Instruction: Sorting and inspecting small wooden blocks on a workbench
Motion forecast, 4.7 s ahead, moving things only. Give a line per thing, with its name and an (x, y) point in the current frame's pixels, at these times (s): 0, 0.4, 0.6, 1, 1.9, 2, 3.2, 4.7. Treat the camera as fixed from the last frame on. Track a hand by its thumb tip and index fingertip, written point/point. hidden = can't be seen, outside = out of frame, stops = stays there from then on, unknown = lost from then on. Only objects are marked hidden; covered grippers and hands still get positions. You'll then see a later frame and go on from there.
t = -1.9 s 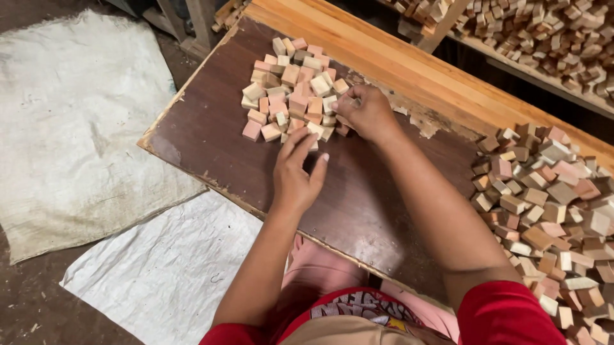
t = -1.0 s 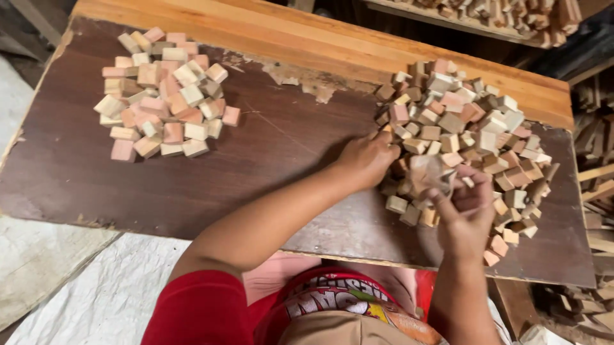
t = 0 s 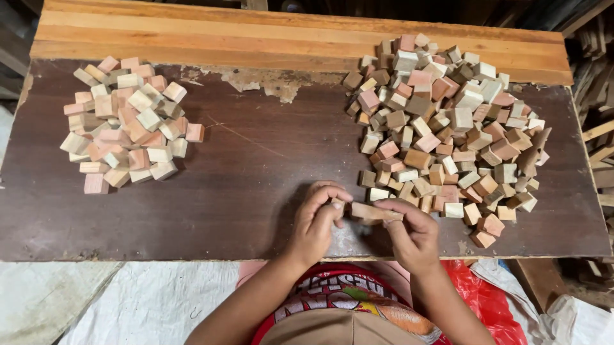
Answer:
folded piece of sandpaper: (375, 213) (379, 209) (382, 215) (375, 221) (367, 223) (373, 218) (365, 211) (382, 200)
small pale wooden block: (337, 203) hidden hidden hidden hidden hidden (350, 202) (350, 204)
left hand: (339, 205)/(349, 200) (358, 224)/(361, 218) (356, 235)/(370, 238) (352, 234)/(362, 234) (353, 216)/(349, 202) (337, 209)/(343, 192) (352, 213)/(351, 185) (351, 213)/(352, 187)
right hand: (380, 218)/(374, 205) (398, 202)/(392, 197) (394, 200)/(393, 184) (392, 233)/(379, 233) (372, 219)/(384, 215) (380, 212)/(389, 203) (366, 208)/(371, 213) (389, 189)/(387, 192)

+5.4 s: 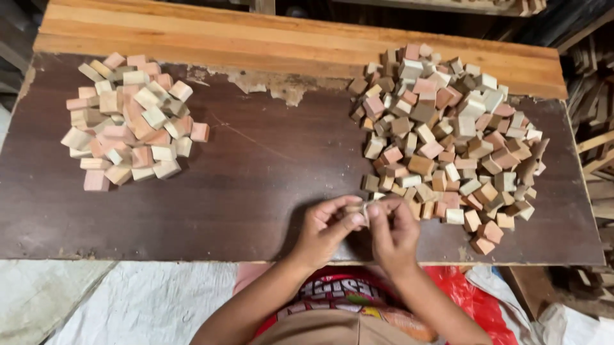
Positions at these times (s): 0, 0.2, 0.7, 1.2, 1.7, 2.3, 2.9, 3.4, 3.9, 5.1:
folded piece of sandpaper: (368, 212) (365, 212) (383, 212) (369, 207) (370, 206) (365, 203) (386, 186) (365, 208) (370, 204) (360, 186)
small pale wooden block: (354, 209) (351, 204) (349, 208) (359, 217) (360, 214) (352, 206) (347, 200) (351, 204) (353, 212) (342, 220)
left hand: (362, 218)/(360, 200) (356, 210)/(355, 193) (343, 208)/(347, 191) (362, 222)/(362, 197) (360, 221)/(357, 193) (353, 216)/(351, 191) (347, 207)/(352, 182) (357, 213)/(354, 193) (363, 214)/(357, 202) (347, 227)/(341, 218)
right hand: (373, 204)/(373, 208) (373, 206)/(373, 211) (392, 206)/(390, 209) (376, 200)/(377, 202) (373, 201)/(372, 204) (367, 199)/(367, 203) (400, 176)/(396, 179) (371, 203)/(370, 205) (381, 197)/(382, 199) (364, 185)/(369, 187)

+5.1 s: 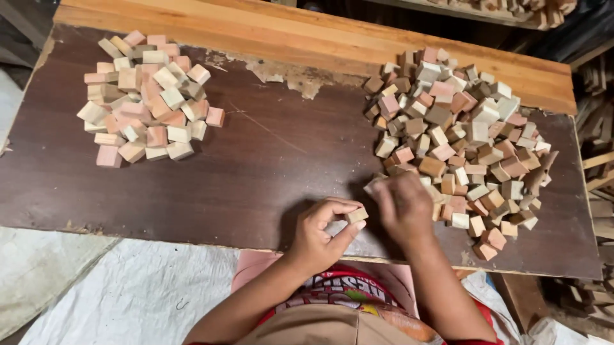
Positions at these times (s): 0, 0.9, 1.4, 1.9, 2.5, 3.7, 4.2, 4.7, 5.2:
folded piece of sandpaper: (373, 185) (378, 209) (369, 221) (367, 211) hidden (441, 196) (385, 216) (381, 216) (379, 209)
small pale wooden block: (356, 216) (366, 222) (355, 208) (344, 195) (191, 124) (174, 136) stops
small brown wooden block: (379, 182) (379, 182) (379, 182) (379, 182) (379, 182) (383, 182) (371, 215) (370, 212) (369, 218)
left hand: (360, 223)/(355, 213) (379, 228)/(375, 213) (363, 210)/(360, 193) (338, 195)/(342, 180) (210, 150)/(191, 132) (380, 195)/(389, 173) (377, 227)/(375, 200) (376, 228)/(376, 204) (375, 232)/(371, 205)
right hand: (376, 184)/(381, 187) (390, 203)/(389, 205) (374, 216)/(373, 219) (367, 208)/(365, 195) (201, 121)/(202, 113) (452, 191)/(441, 182) (385, 211)/(387, 216) (383, 211)/(383, 220) (385, 198)/(387, 204)

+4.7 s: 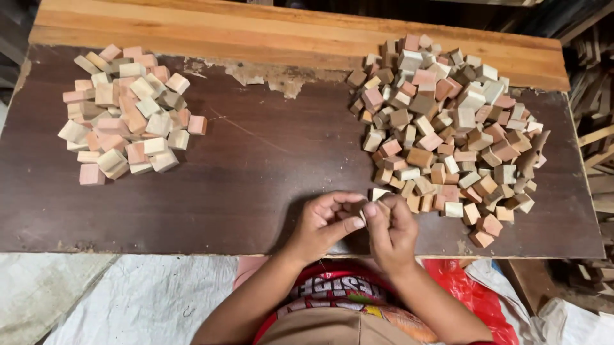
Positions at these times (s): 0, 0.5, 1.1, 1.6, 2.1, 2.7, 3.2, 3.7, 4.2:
folded piece of sandpaper: (369, 210) (367, 203) (382, 203) (365, 202) (361, 198) (382, 194) (339, 218) (384, 203) (358, 209)
small brown wooden block: (357, 207) (357, 213) (357, 214) (355, 211) (353, 211) (335, 212) (337, 209) (340, 206) (344, 205)
left hand: (364, 223)/(363, 198) (364, 227)/(358, 200) (363, 229)/(356, 199) (364, 227)/(357, 198) (362, 226)/(354, 200) (349, 218)/(349, 202) (341, 221)/(323, 173) (350, 213)/(346, 189) (349, 213)/(348, 193)
right hand: (370, 205)/(372, 215) (372, 192)/(375, 198) (401, 192)/(394, 199) (377, 189)/(372, 199) (372, 183)/(367, 194) (398, 177)/(390, 189) (343, 207)/(347, 211) (395, 192)/(386, 200) (369, 194)/(362, 205)

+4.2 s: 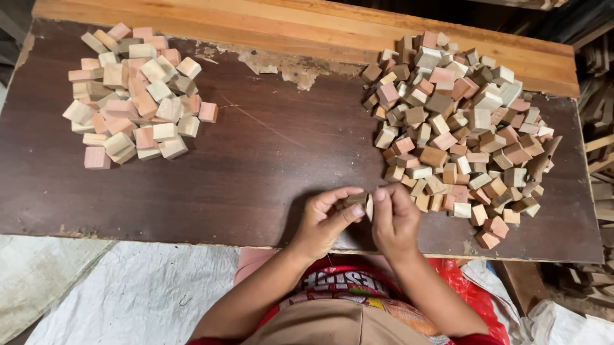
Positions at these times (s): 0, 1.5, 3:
folded piece of sandpaper: (370, 206) (358, 220) (368, 200)
small brown wooden block: (357, 201) hidden (360, 216)
left hand: (362, 209)/(361, 189) (368, 226)/(359, 216) (362, 229)/(359, 208)
right hand: (382, 191)/(374, 202) (364, 204)/(368, 217) (374, 185)/(382, 213)

